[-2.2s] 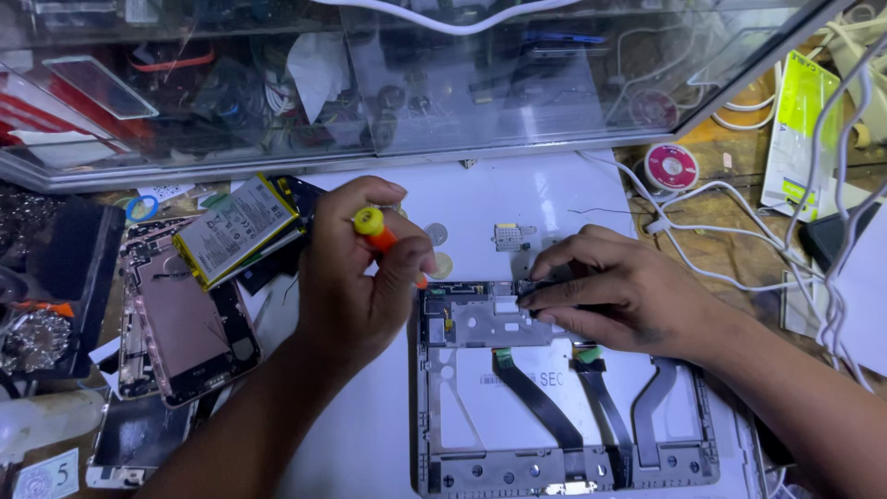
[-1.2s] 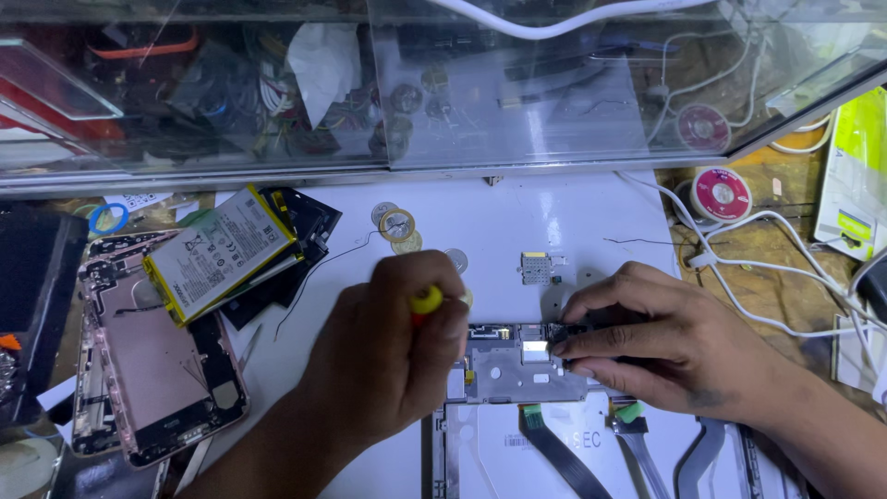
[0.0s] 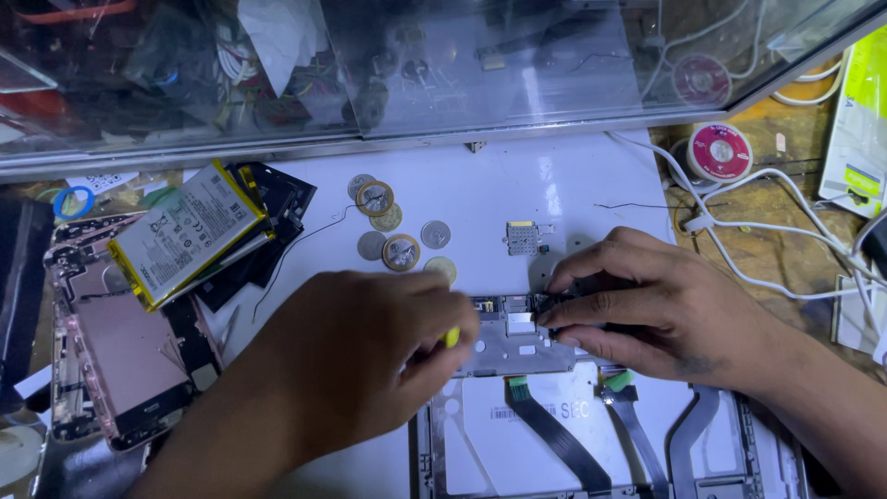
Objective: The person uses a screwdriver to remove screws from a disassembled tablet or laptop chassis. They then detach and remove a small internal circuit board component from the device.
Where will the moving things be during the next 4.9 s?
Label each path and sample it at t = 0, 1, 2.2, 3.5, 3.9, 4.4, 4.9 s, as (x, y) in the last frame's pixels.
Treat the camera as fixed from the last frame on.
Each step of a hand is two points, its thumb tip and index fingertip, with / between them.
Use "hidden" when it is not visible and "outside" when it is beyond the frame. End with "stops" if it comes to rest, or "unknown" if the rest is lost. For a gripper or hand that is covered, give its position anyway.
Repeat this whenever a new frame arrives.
orange screwdriver with yellow cap: (446, 338) (437, 401) (453, 384) (420, 385) (415, 395) (449, 385) (407, 372)
small black module with circuit strip: (481, 306) (481, 306) (481, 306) (443, 323) (454, 319) (475, 313) (444, 337)
left hand: (460, 363)/(457, 339) (459, 420)/(450, 384) (475, 423)/(461, 367) (449, 407)/(449, 357) (446, 419)/(437, 377) (467, 417)/(459, 368) (443, 399)/(434, 312)

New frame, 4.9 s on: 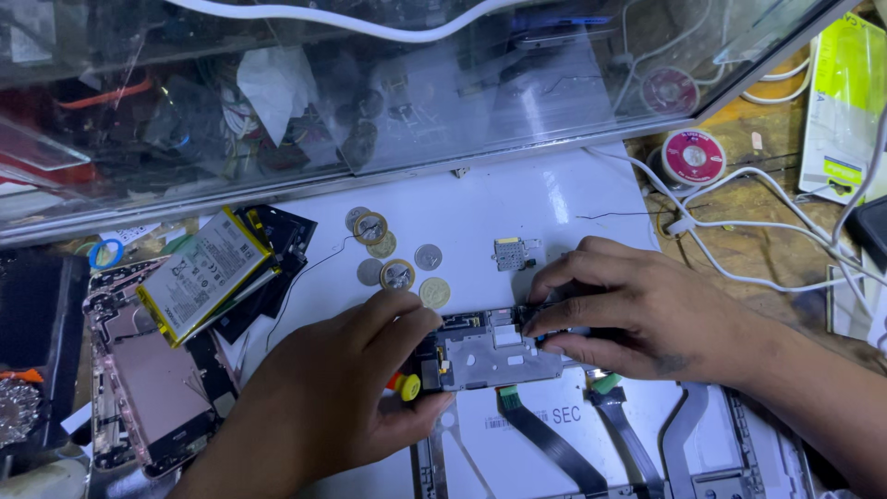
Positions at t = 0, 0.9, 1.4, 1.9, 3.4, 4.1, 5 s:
orange screwdriver with yellow cap: (401, 384) (388, 400) (368, 373) (354, 336) (420, 403) (440, 419) (453, 375)
small black module with circuit strip: (435, 349) (438, 350) (408, 333) (377, 316) stops
left hand: (437, 408)/(424, 326) (442, 416)/(428, 320) (420, 384)/(392, 305) (383, 357)/(370, 296) (450, 422)/(433, 348) (464, 429)/(447, 355) (487, 394)/(476, 338)
right hand: (558, 357)/(536, 333) (557, 359)/(536, 336) (559, 359)/(535, 339) (560, 359)/(537, 339) (559, 359)/(537, 319) (569, 301)/(530, 262) (618, 204)/(569, 221)

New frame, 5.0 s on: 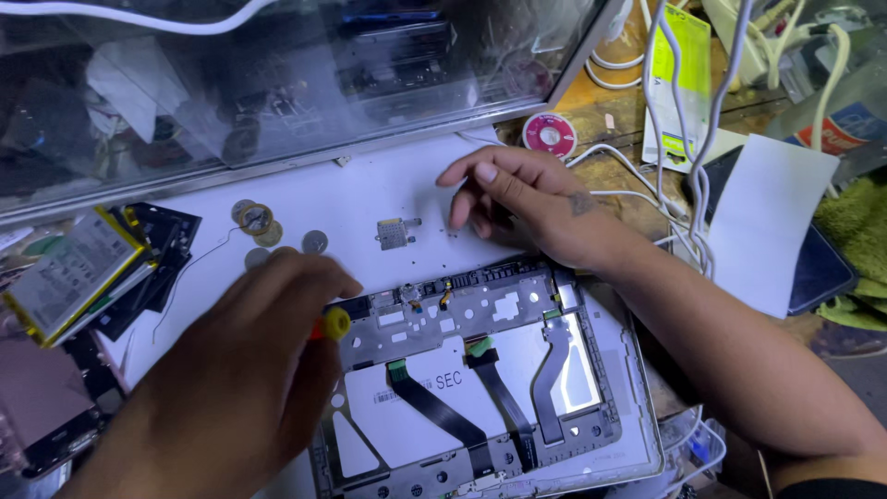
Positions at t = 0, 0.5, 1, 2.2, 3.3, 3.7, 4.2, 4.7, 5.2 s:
orange screwdriver with yellow cap: (324, 327) (345, 324) (329, 307) (565, 340) (552, 314) (559, 318) (571, 328) (567, 327) (558, 323)
left hand: (354, 342)/(350, 295) (393, 317)/(393, 271) (354, 341)/(364, 303) (553, 322)/(584, 297) (555, 296)/(574, 270) (551, 304)/(580, 284) (567, 296)/(583, 288) (561, 297)/(581, 293) (550, 297)/(561, 291)
right hand: (480, 169)/(445, 187) (499, 146)/(465, 188) (497, 143)/(464, 199) (487, 140)/(453, 192) (484, 142)/(450, 192) (486, 140)/(451, 190) stops

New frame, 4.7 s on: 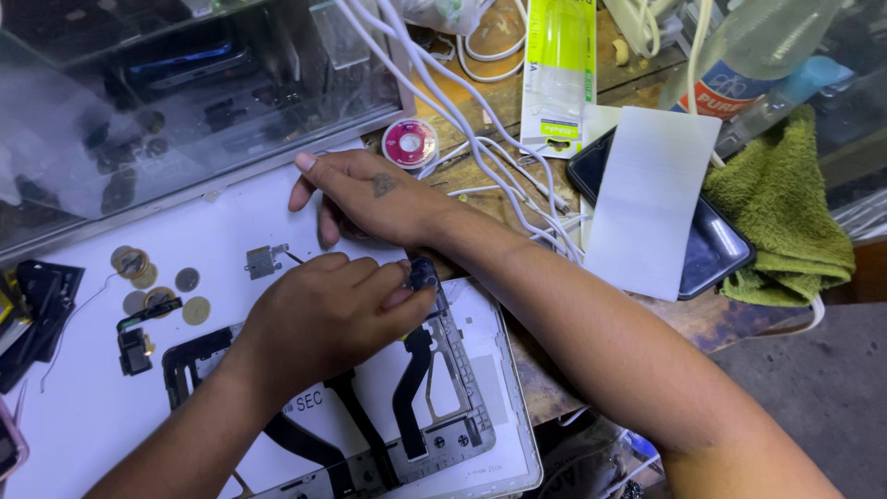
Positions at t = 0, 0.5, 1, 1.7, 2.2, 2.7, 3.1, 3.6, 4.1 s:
orange screwdriver with yellow cap: (405, 335) (403, 331) (402, 318) (407, 320) (398, 308) (271, 229) (241, 215) (259, 254) (264, 266)
tablet chassis with ribbon cables: (323, 401) (323, 401) (323, 401) (323, 401) (317, 422) (244, 398) (232, 379) (233, 384) (242, 382)
left hand: (398, 306)/(417, 299) (394, 307)/(402, 299) (391, 310)/(432, 293) (391, 309)/(437, 290) (383, 305)/(442, 264) (283, 241)/(313, 201) (244, 229)/(270, 184) (239, 239)/(277, 203) (244, 241)/(279, 201)
right hand: (300, 160)/(297, 211) (294, 160)/(291, 212) (298, 155)/(293, 207) (305, 137)/(289, 194) (317, 110)/(300, 158) (344, 174)/(345, 199) (308, 244)/(322, 239) (308, 250)/(317, 224) (309, 253)/(317, 224)

